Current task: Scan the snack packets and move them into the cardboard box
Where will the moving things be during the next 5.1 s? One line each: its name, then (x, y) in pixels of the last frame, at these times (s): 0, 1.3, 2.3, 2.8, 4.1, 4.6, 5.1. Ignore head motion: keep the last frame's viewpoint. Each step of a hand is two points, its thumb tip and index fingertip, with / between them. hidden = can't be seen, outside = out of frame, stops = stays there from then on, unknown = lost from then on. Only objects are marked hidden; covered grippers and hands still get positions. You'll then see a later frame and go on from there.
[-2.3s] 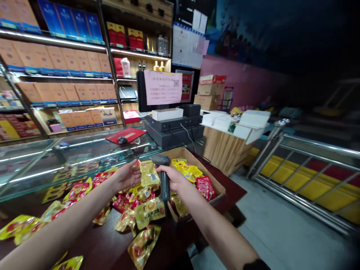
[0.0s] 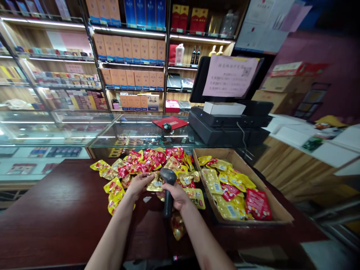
black handheld barcode scanner: (168, 189) (163, 190) (222, 176) (276, 194) (157, 173) (160, 180) (171, 183)
shiny gold snack packet: (155, 182) (151, 162) (192, 174) (234, 199) stops
red snack packet: hidden hidden hidden hidden (148, 167) (150, 174) (158, 178)
left hand: (155, 176)/(153, 176) (156, 155)/(151, 153) (191, 155)/(194, 162) (227, 164)/(228, 173) (145, 166)/(147, 160) (156, 177)/(153, 171) (161, 178)/(161, 178)
right hand: (160, 185)/(164, 183) (154, 185)/(156, 190) (212, 170)/(211, 167) (262, 184)/(258, 178) (153, 169)/(153, 169) (153, 178)/(153, 175) (164, 181)/(163, 178)

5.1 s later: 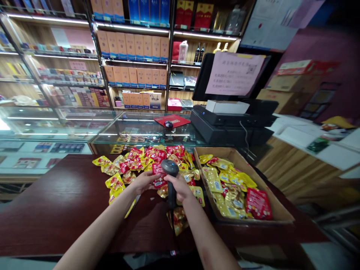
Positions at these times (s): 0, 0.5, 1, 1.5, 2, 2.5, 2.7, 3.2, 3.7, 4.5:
black handheld barcode scanner: (171, 180) (168, 185) (164, 187) (164, 187) (187, 175) (265, 173) (269, 175) (202, 168) (168, 170) (171, 181)
red snack packet: (159, 175) (156, 157) (157, 155) (158, 155) (172, 169) (231, 163) (231, 169) stops
left hand: (161, 175)/(162, 174) (158, 160)/(155, 160) (160, 156)/(155, 156) (160, 155)/(156, 155) (174, 161)/(174, 164) (235, 148)/(236, 157) (231, 150)/(231, 158) (175, 146)/(177, 152) (144, 152)/(146, 157) (158, 182)/(163, 173)
right hand: (165, 177)/(164, 174) (159, 184)/(158, 179) (155, 185)/(156, 185) (156, 184)/(156, 184) (181, 170)/(181, 166) (256, 167)/(255, 164) (260, 168)/(257, 163) (195, 163)/(193, 160) (163, 165)/(164, 165) (165, 177)/(166, 172)

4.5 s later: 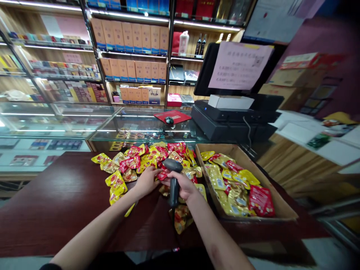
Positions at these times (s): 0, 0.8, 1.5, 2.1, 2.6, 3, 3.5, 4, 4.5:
black handheld barcode scanner: (174, 179) (174, 179) (166, 193) (170, 190) (194, 172) (215, 167) (244, 160) (172, 184) (163, 202)
red snack packet: (164, 175) (158, 168) (153, 168) (157, 164) (174, 162) (224, 155) (216, 168) stops
left hand: (160, 180)/(164, 171) (158, 168)/(156, 166) (159, 166)/(157, 164) (162, 167)/(158, 166) (172, 148)/(177, 162) (222, 139)/(228, 156) (203, 139)/(208, 152) (148, 156)/(157, 164) (145, 182)/(149, 180)
right hand: (168, 175)/(168, 170) (166, 179)/(166, 175) (156, 191)/(156, 194) (159, 187)/(160, 188) (187, 166)/(189, 166) unknown

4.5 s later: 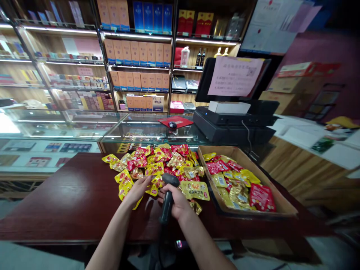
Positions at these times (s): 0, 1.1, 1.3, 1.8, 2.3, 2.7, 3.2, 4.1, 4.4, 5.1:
black handheld barcode scanner: (168, 195) (181, 175) (183, 172) (175, 171) (174, 171) (188, 158) (244, 158) (213, 161) (172, 167) (147, 188)
yellow snack packet: (155, 186) (164, 170) (163, 157) (166, 144) (166, 144) (170, 150) (210, 150) (224, 164) (228, 169) (228, 169)
yellow snack packet: (137, 202) (137, 202) (137, 202) (137, 202) (137, 202) (137, 202) (137, 202) (137, 202) (137, 202) (133, 196)
left hand: (152, 176)/(155, 177) (166, 167)/(163, 168) (166, 157)/(161, 158) (168, 145)/(164, 145) (168, 143)/(165, 144) (173, 146)/(170, 147) (211, 136)/(216, 145) (182, 139)/(185, 146) (148, 146)/(153, 153) (131, 181)/(132, 189)
right hand: (163, 188)/(163, 186) (173, 173)/(175, 172) (175, 169)/(175, 166) (167, 168)/(168, 171) (166, 167)/(166, 169) (181, 154)/(181, 150) (235, 151)/(232, 147) (206, 155)/(203, 152) (162, 165)/(161, 163) (140, 185)/(140, 183)

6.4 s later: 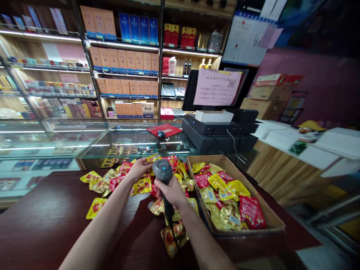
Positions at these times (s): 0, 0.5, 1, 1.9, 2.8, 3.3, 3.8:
black handheld barcode scanner: (165, 185) (165, 182) (172, 178) (261, 190) (155, 188) (156, 187) (163, 184)
yellow snack packet: (153, 161) (154, 158) (158, 163) (224, 184) stops
yellow snack packet: (141, 186) (141, 186) (141, 186) (141, 186) (141, 186) (140, 184) (146, 177)
left hand: (156, 165)/(156, 162) (156, 162)/(156, 159) (159, 165)/(158, 164) (212, 154)/(225, 168) (118, 178)/(128, 179) (126, 178)/(131, 178) (139, 172)/(136, 168)
right hand: (155, 181)/(155, 186) (155, 177)/(156, 184) (163, 174)/(164, 171) (254, 178)/(252, 174) (149, 181)/(149, 180) (150, 178)/(151, 178) (156, 181)/(156, 179)

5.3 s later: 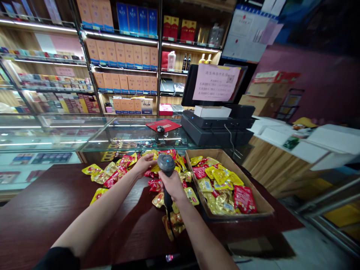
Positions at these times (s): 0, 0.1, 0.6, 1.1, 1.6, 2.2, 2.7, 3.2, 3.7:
black handheld barcode scanner: (167, 176) (167, 176) (172, 174) (218, 165) (228, 162) (148, 181) (138, 195) (171, 184) (163, 179)
yellow snack packet: (152, 159) (152, 159) (159, 169) (197, 160) (209, 166) stops
yellow snack packet: (100, 196) (100, 196) (100, 196) (100, 196) (100, 196) (100, 196) (119, 195) (149, 181) (148, 176)
left hand: (159, 161)/(157, 155) (159, 161)/(159, 156) (159, 163)/(158, 161) (189, 143)/(199, 156) (192, 142)/(198, 154) (119, 162)/(125, 171) (117, 211)/(123, 193) (152, 184)/(153, 183) (148, 177)/(149, 175)
right hand: (160, 172)/(159, 177) (160, 171)/(159, 178) (165, 168)/(166, 166) (212, 158)/(211, 156) (221, 156)/(219, 154) (141, 175)/(140, 176) (131, 189)/(131, 189) (164, 180)/(164, 175) (157, 177)/(154, 172)

